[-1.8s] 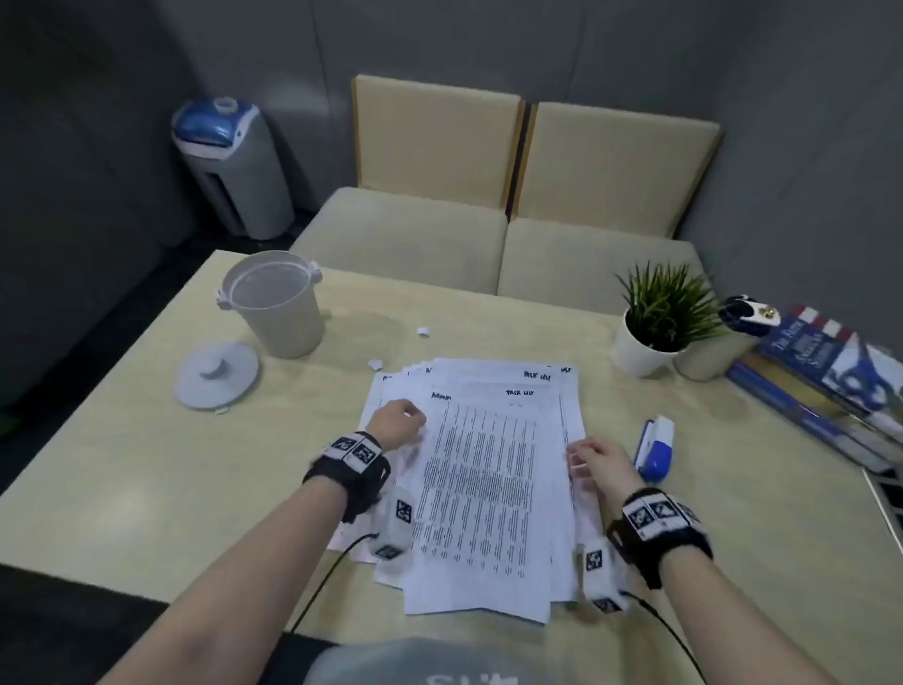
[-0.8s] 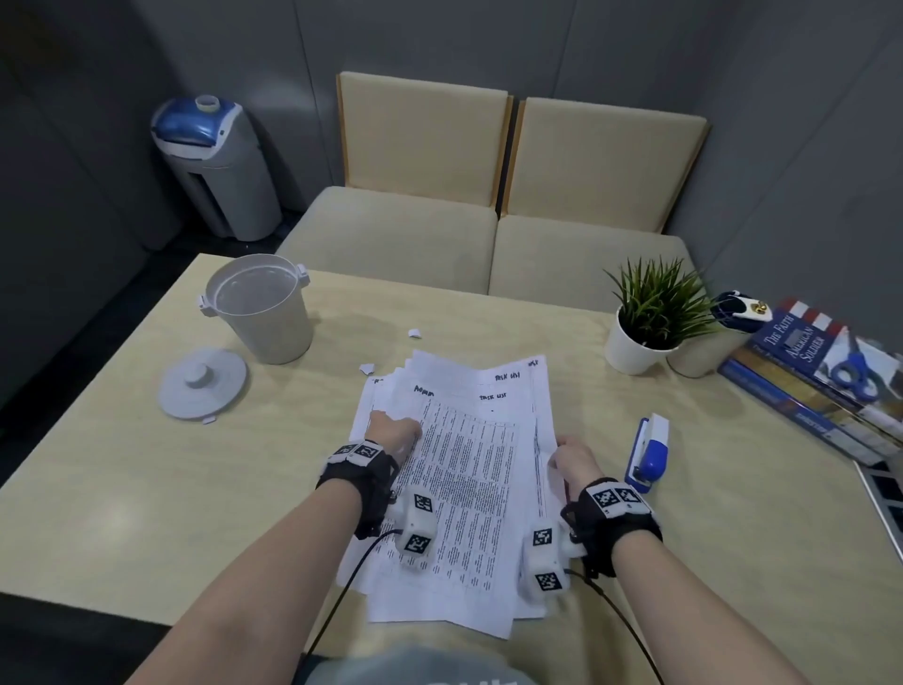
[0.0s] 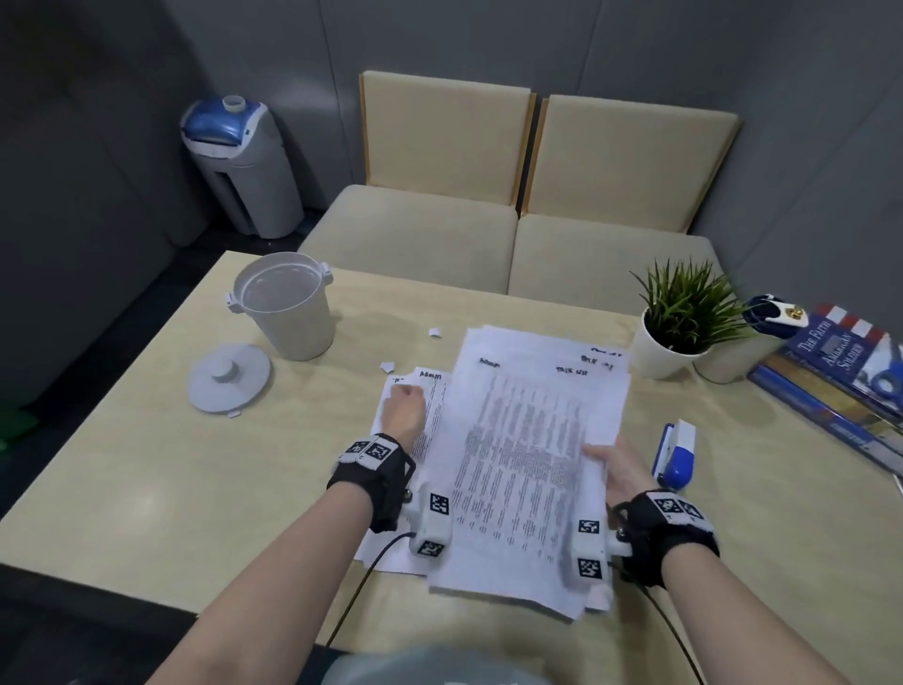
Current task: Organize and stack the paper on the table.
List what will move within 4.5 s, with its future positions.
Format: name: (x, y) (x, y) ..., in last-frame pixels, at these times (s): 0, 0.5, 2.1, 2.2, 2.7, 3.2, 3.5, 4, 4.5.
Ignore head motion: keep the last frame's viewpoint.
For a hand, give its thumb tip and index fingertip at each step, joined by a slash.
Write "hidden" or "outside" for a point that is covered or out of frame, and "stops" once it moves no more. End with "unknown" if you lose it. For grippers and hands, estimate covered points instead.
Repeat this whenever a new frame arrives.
stack of printed paper sheets: (522, 466) (541, 482) (508, 362) (508, 359) (511, 374) (510, 347) (540, 344) (506, 385) (507, 385)
left hand: (421, 393)/(414, 393) (423, 459)/(377, 430) (438, 332)/(418, 316) (433, 347)/(422, 334) (439, 337)/(436, 322) (440, 316)/(450, 289) (505, 297)/(505, 291) (438, 352)/(426, 332) (434, 311)/(423, 324)
right hand: (575, 448)/(569, 423) (601, 475)/(597, 457) (586, 350)/(578, 344) (558, 363)/(554, 339) (579, 341)/(579, 331) (578, 321)/(618, 257) (590, 305)/(575, 292) (583, 395)/(588, 377) (599, 388)/(593, 338)

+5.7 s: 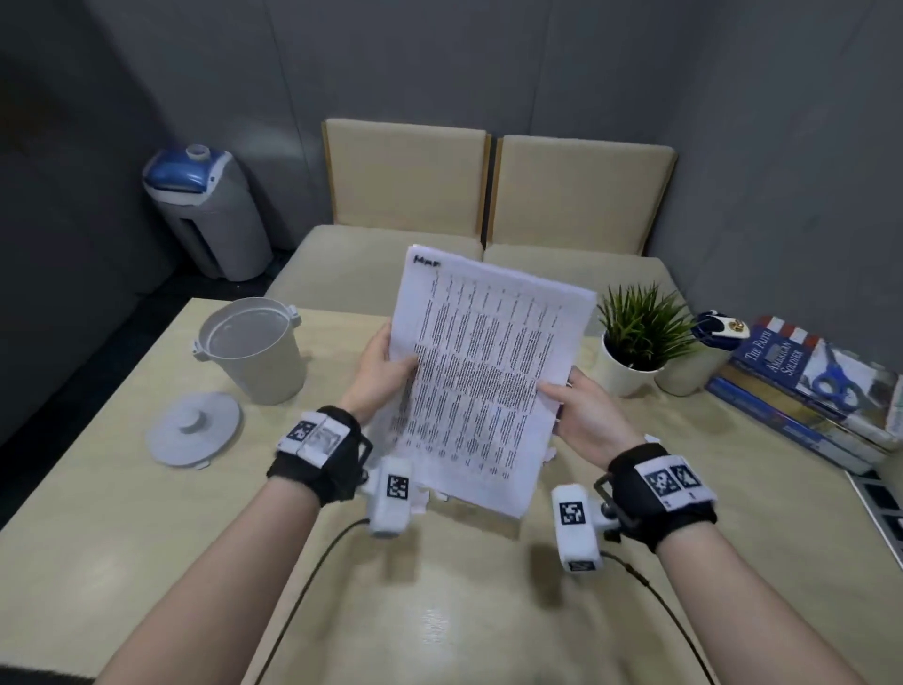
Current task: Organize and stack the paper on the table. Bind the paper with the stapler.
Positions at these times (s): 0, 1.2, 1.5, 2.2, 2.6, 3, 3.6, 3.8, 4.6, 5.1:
stack of printed paper sheets: (480, 379) (483, 385) (479, 387) (480, 381) (485, 362) (505, 510) (517, 548) (517, 546) (511, 555) (510, 556)
blue and white stapler: (642, 458) (642, 458) (642, 458) (642, 458) (642, 458) (642, 458) (642, 458) (654, 466) (511, 386) (473, 395)
left hand: (422, 354)/(415, 327) (422, 378)/(409, 362) (416, 312)/(411, 337) (417, 375)/(409, 351) (415, 347)/(418, 326) (432, 470)/(443, 454) (454, 452)/(449, 453) (454, 448)/(456, 447) (448, 444)/(451, 452) (447, 439)/(447, 448)
right hand: (536, 383)/(528, 358) (557, 373)/(555, 321) (536, 380)/(545, 344) (529, 398)/(532, 367) (536, 376)/(550, 352) (571, 497)/(559, 479) (654, 476)/(673, 484) (625, 460)/(666, 474) (493, 380)/(510, 377) (469, 381)/(480, 385)

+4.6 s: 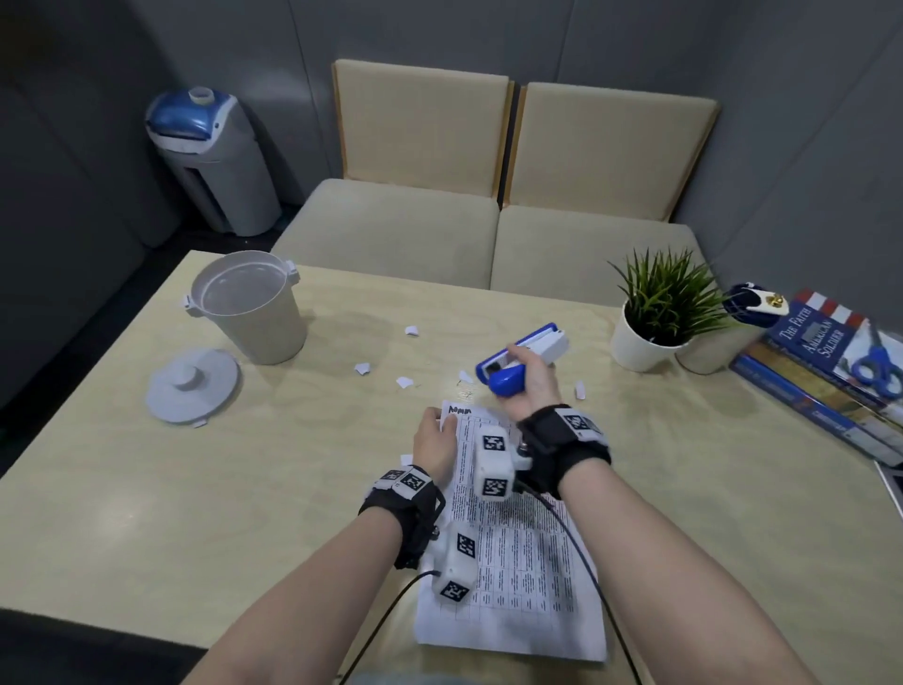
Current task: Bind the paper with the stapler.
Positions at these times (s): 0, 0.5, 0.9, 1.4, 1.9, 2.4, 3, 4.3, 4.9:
stack of printed paper sheets: (511, 530) (510, 532) (511, 525) (513, 522) (513, 521) (512, 523) (512, 520) (489, 453) (577, 421)
blue and white stapler: (521, 359) (480, 366) (464, 373) (462, 368) (469, 368) (464, 365) (465, 362) (609, 440) (613, 443)
left hand: (450, 414)/(454, 422) (450, 409)/(449, 418) (447, 405)/(446, 413) (456, 402)/(450, 412) (447, 417)/(444, 419) (449, 411)/(445, 413) (475, 407)/(462, 397) (441, 361)/(449, 360) (502, 311)/(505, 314)
right hand: (502, 350)/(520, 347) (476, 349)/(487, 355) (460, 354)/(476, 363) (457, 354)/(473, 364) (463, 351)/(475, 364) (453, 341)/(468, 360) (457, 343)/(466, 362) (607, 428)/(623, 433) (694, 421)/(648, 429)

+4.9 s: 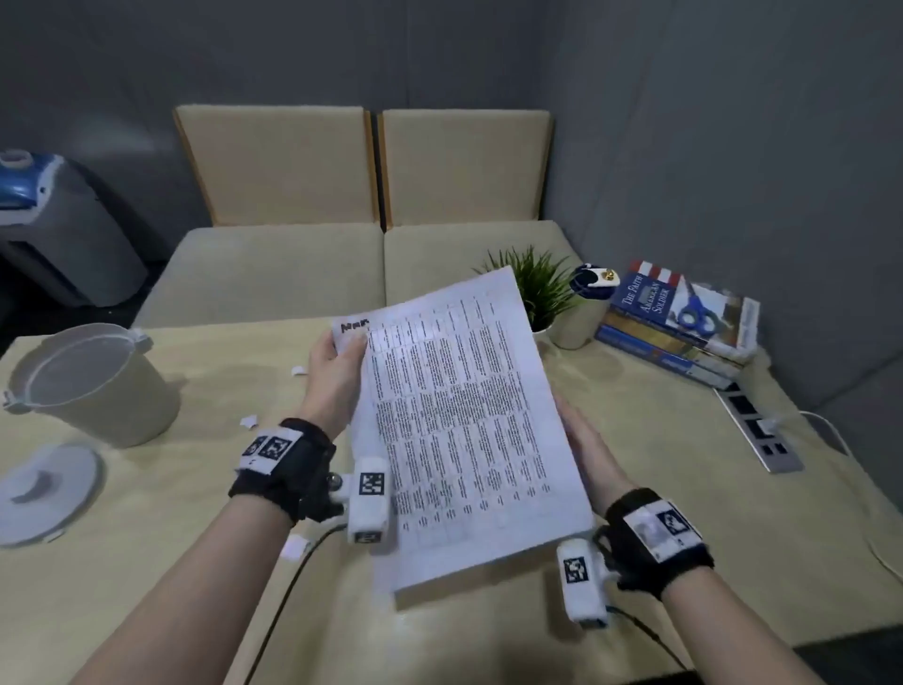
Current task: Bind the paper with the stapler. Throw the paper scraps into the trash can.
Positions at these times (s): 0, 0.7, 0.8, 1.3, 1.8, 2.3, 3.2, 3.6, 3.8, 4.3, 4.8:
stack of printed paper sheets: (459, 421) (647, 487) (646, 477) (635, 447) stops
small white paper scrap: hidden (324, 508) (324, 508) (324, 508) (324, 508) (324, 508) (324, 508) (324, 508) (324, 508) (324, 508) (310, 546)
left hand: (367, 333)/(373, 335) (612, 485)/(590, 475) (617, 477)/(578, 466) (532, 449)/(494, 415) (489, 422)/(485, 409) (440, 409)/(442, 402) (325, 440)/(321, 441) (305, 522)/(299, 500) (310, 511)/(311, 491) (313, 513)/(312, 504) (289, 552)/(289, 525)
right hand: (552, 395)/(518, 412) (715, 525)/(707, 508) (714, 515)/(707, 494) (724, 487)/(732, 461) (507, 382)/(495, 374) (469, 391)/(466, 396) (448, 429)/(441, 423) (445, 432)/(446, 432) (406, 464)/(406, 456) (377, 490)/(380, 483) (358, 501)/(354, 470)

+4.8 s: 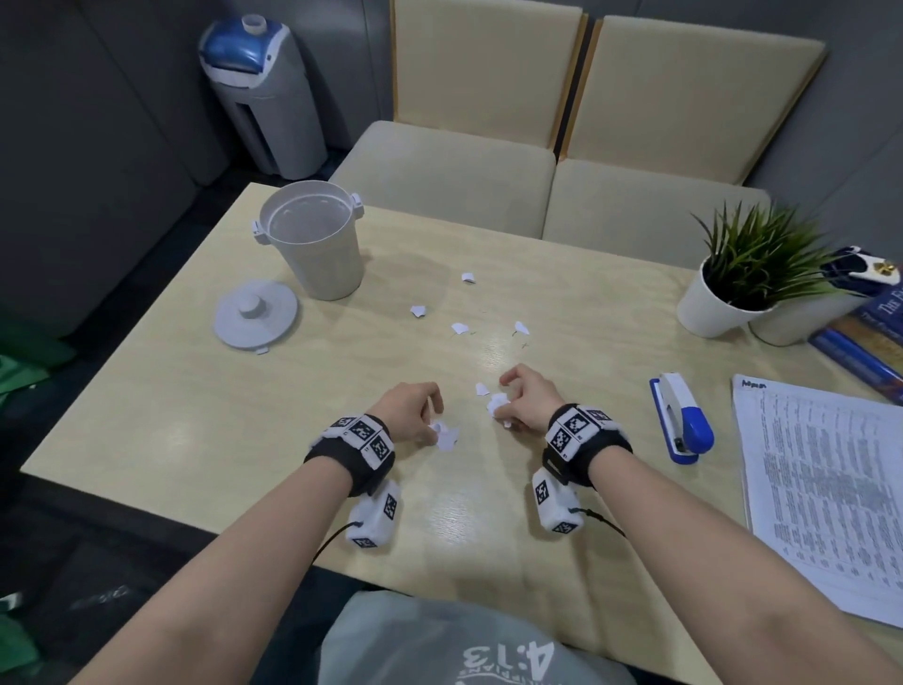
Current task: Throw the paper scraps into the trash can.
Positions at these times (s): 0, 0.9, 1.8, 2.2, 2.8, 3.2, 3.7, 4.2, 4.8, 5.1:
small white paper scrap: (418, 311) (418, 311) (417, 308) (424, 313) (417, 318) (417, 340) hidden hidden hidden hidden
small white paper scrap: (460, 328) (460, 328) (460, 328) (460, 328) (460, 328) (460, 324) (466, 343) (500, 368) (463, 357) (411, 269)
small white paper scrap: (446, 438) (456, 433) (456, 433) (456, 433) (456, 433) (456, 433) (460, 426) (461, 424) hidden hidden
left hand: (434, 436)/(437, 413) (431, 431)/(439, 427) (421, 314)/(417, 299) (425, 312)/(418, 312) (417, 321)/(411, 317) (422, 344)/(414, 339) (455, 425)/(456, 404) (455, 419)/(452, 412) (313, 211)/(305, 212) (282, 213)/(286, 202)
right hand: (500, 416)/(502, 387) (500, 411)/(493, 398) (478, 394)/(480, 393) (529, 335)/(533, 325) (523, 328)/(516, 330) (462, 328)/(461, 317) (462, 335)/(464, 339) (500, 366)/(502, 363) (460, 349)/(462, 347) (408, 263)/(413, 254)

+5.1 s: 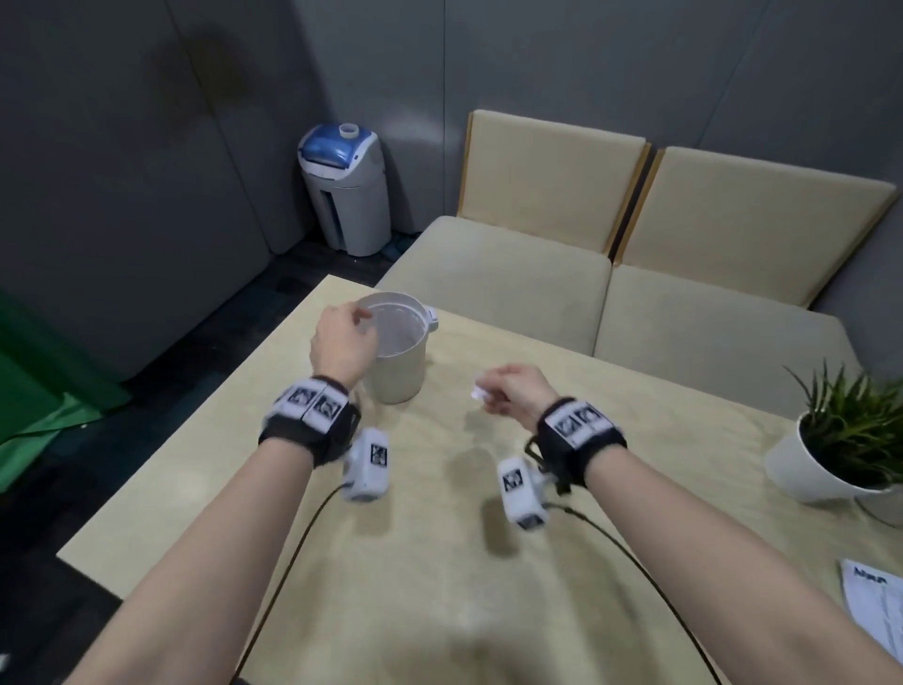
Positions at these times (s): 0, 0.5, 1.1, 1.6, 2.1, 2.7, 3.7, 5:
small white paper scrap: (531, 395) (531, 394) (531, 393) (549, 419) (571, 451) (476, 365) hidden hidden
left hand: (365, 328)/(369, 316) (357, 467)/(364, 457) (463, 464)/(470, 461) (491, 424)/(464, 423) (481, 424)/(482, 425) (435, 435)/(437, 433) (382, 323)/(392, 307) (480, 465)/(478, 467)
right hand: (478, 386)/(487, 381) (447, 297)/(440, 290) (535, 393)/(533, 395) (552, 394)/(546, 401) (574, 449)/(575, 456) (482, 362)/(482, 363) (544, 399)/(530, 394) (573, 456)/(570, 452)

